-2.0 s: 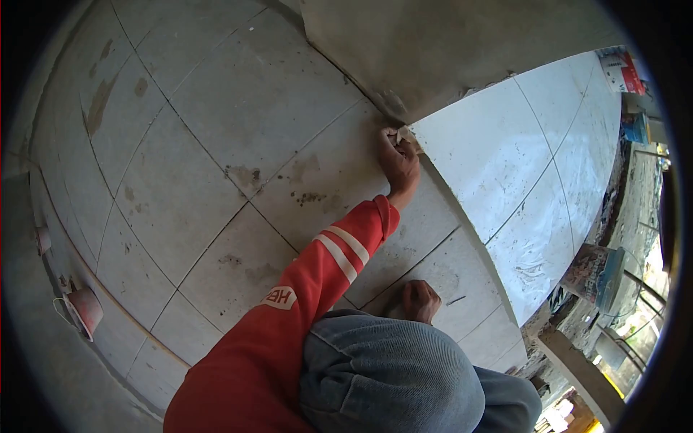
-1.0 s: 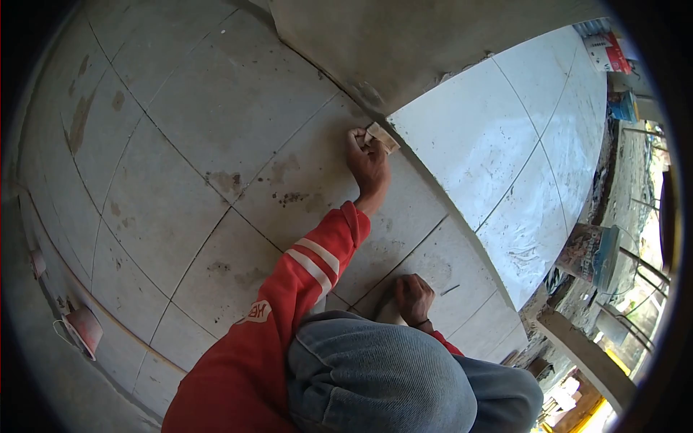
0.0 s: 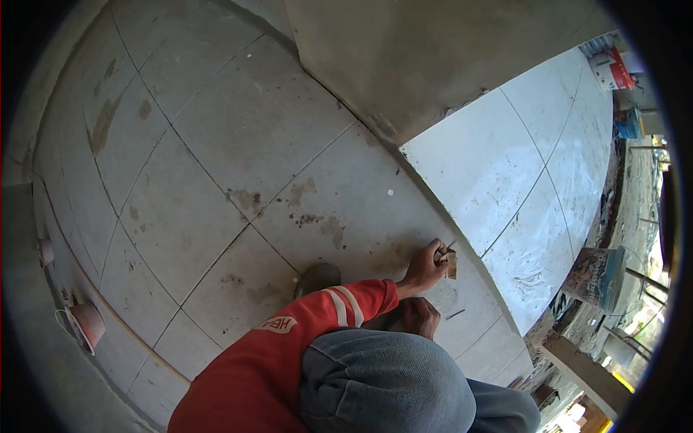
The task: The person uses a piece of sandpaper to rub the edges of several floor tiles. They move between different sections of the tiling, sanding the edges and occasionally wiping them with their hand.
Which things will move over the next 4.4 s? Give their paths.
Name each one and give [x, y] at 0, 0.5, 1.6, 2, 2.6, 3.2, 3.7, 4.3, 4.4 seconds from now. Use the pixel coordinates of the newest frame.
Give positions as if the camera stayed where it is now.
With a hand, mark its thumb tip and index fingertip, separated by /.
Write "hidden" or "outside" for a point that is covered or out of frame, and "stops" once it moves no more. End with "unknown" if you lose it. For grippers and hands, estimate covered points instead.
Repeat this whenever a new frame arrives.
folded piece of tan sandpaper: [450, 264] [450, 274] [580, 163] [576, 166] [579, 168] [564, 165] [577, 174] stops
left hand: [444, 258]/[441, 250] [446, 278]/[441, 267] unknown
right hand: [409, 303]/[412, 303] [451, 281]/[443, 275] [587, 161]/[582, 160] [583, 164]/[577, 162] [584, 169]/[581, 166] [572, 166]/[568, 166] [582, 176]/[578, 173] stops

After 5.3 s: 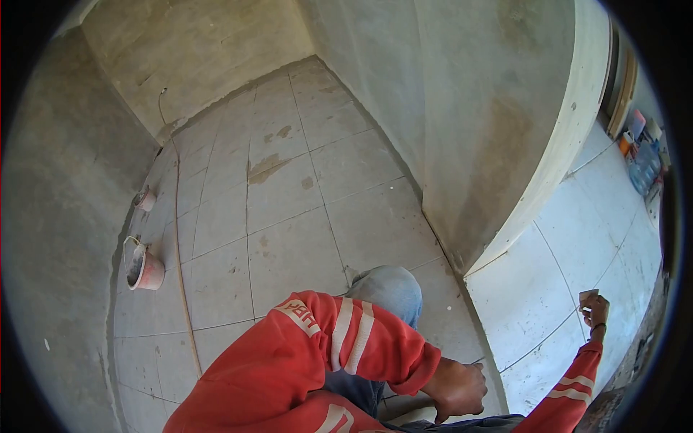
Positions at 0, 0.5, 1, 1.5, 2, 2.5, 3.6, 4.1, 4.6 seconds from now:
folded piece of tan sandpaper: [588, 298] [591, 297] [590, 298] [590, 298] [607, 284] [514, 355] [493, 376] [494, 379] [486, 351]
left hand: [433, 422]/[462, 406] [433, 420]/[464, 407] [433, 420]/[464, 407] [433, 421]/[464, 407] [433, 420]/[463, 410] [441, 427]/[449, 424] [435, 416]/[471, 398] [434, 411]/[470, 395] [437, 416]/[472, 401]
right hand: [593, 295]/[589, 299] [596, 297]/[592, 299] [596, 296]/[592, 300] [596, 295]/[593, 301] [612, 281]/[608, 288] [518, 360]/[516, 360] [493, 376]/[492, 373] [495, 383]/[494, 380] [487, 358]/[486, 357]

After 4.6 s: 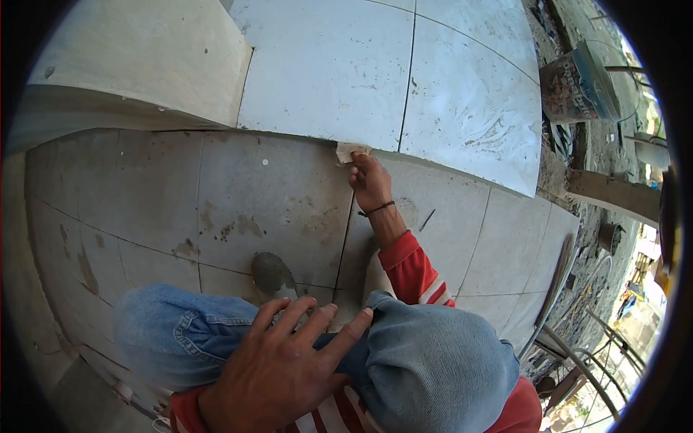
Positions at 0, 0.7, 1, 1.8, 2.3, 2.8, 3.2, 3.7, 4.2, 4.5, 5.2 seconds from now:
folded piece of tan sandpaper: [352, 153] [420, 167] [482, 187] [437, 171] [495, 198] [467, 191] [382, 173] [496, 190] [508, 202] [470, 180] [435, 179]
left hand: [349, 379]/[373, 313] [342, 376]/[363, 313] [340, 369]/[366, 308] [349, 363]/[385, 299] [342, 358]/[374, 296] [346, 358]/[376, 294] [358, 358]/[391, 295] [352, 360]/[382, 299] [334, 348]/[363, 286] [360, 348]/[384, 290] [345, 343]/[375, 277]
right hand: [363, 158]/[361, 157] [429, 171]/[427, 170] [481, 186]/[478, 187] [441, 171]/[437, 171] [500, 197]/[495, 196] [474, 190]/[469, 189] [402, 172]/[396, 172] [502, 188]/[496, 185] [516, 202]/[511, 201] [481, 182]/[474, 179] [450, 181]/[442, 179]

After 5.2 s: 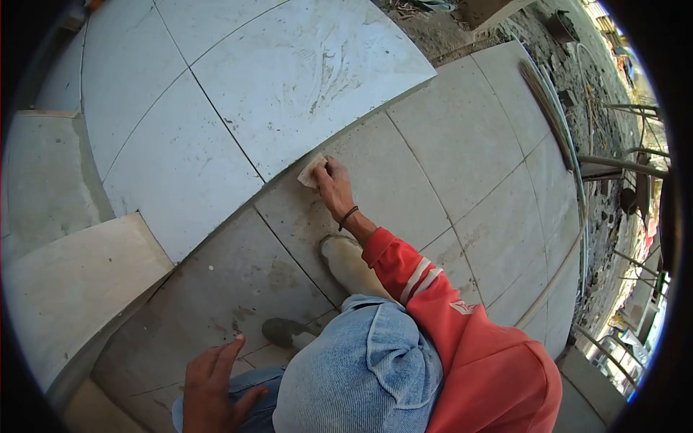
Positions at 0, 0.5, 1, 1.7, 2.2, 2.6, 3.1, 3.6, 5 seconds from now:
folded piece of tan sandpaper: [312, 170] [322, 150] [386, 103] [373, 110] [410, 105] [342, 154] [391, 105] [411, 99] [220, 307]
left hand: [259, 389]/[239, 341] [197, 319]/[185, 286] [199, 310]/[190, 283] [195, 308]/[185, 277] [192, 318]/[180, 285] [196, 319]/[185, 283] [194, 318]/[183, 284] [187, 316]/[174, 280] [233, 319]/[212, 285]
right hand: [324, 159]/[319, 162] [341, 136]/[337, 142] [393, 101]/[384, 107] [381, 107]/[372, 114] [413, 103]/[404, 105] [353, 145]/[346, 150] [396, 101]/[387, 106] [411, 98]/[403, 101] [215, 316]/[224, 310]

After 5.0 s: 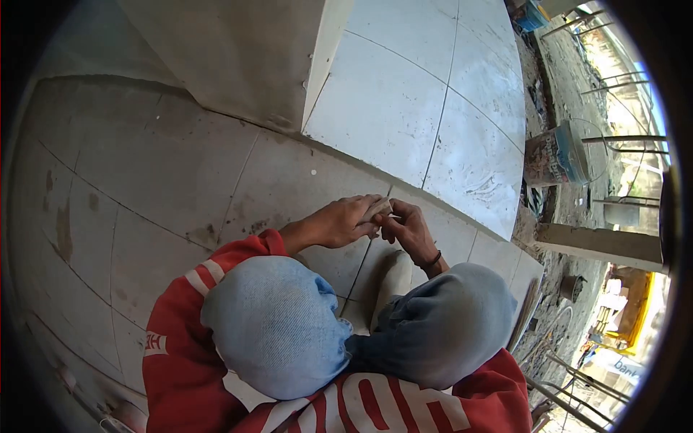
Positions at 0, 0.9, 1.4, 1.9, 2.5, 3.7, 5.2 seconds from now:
folded piece of tan sandpaper: [378, 211] [318, 160] [412, 190] [334, 157] [399, 205] [313, 148] [350, 178]
left hand: [377, 229]/[379, 193] [163, 244]/[144, 201] [306, 285]/[243, 219] [287, 303]/[248, 233] [266, 304]/[236, 236] [272, 322]/[209, 251] [258, 309]/[236, 232]
right hand: [382, 213]/[377, 216] [327, 161]/[319, 164] [415, 191]/[412, 190] [345, 163]/[340, 164] [409, 207]/[403, 206] [322, 155]/[319, 155] [360, 180]/[355, 180]

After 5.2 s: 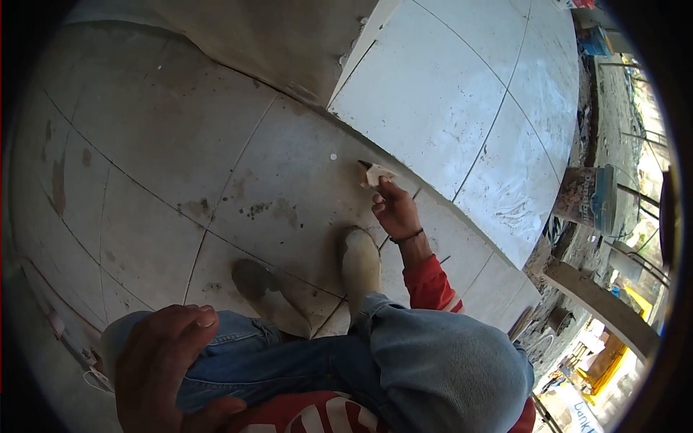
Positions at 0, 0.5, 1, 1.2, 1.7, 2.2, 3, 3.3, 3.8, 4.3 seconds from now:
folded piece of tan sandpaper: [376, 174] [437, 203] [335, 148] [325, 120] [400, 197] [308, 109] [396, 170] [346, 135] [440, 202] [341, 141]
left hand: [240, 399]/[209, 313] [231, 399]/[197, 318] [268, 427]/[197, 322] [265, 428]/[187, 326] [257, 422]/[204, 331] [244, 400]/[211, 322] [235, 389]/[207, 309] [262, 392]/[221, 302] unknown
right hand: [387, 180]/[381, 178] [444, 206]/[442, 204] [349, 156]/[344, 155] [339, 128]/[336, 126] [406, 203]/[400, 199] [318, 117]/[314, 115] [401, 173]/[397, 171] [358, 143]/[354, 142] [443, 207]/[440, 204] [353, 153]/[350, 152]

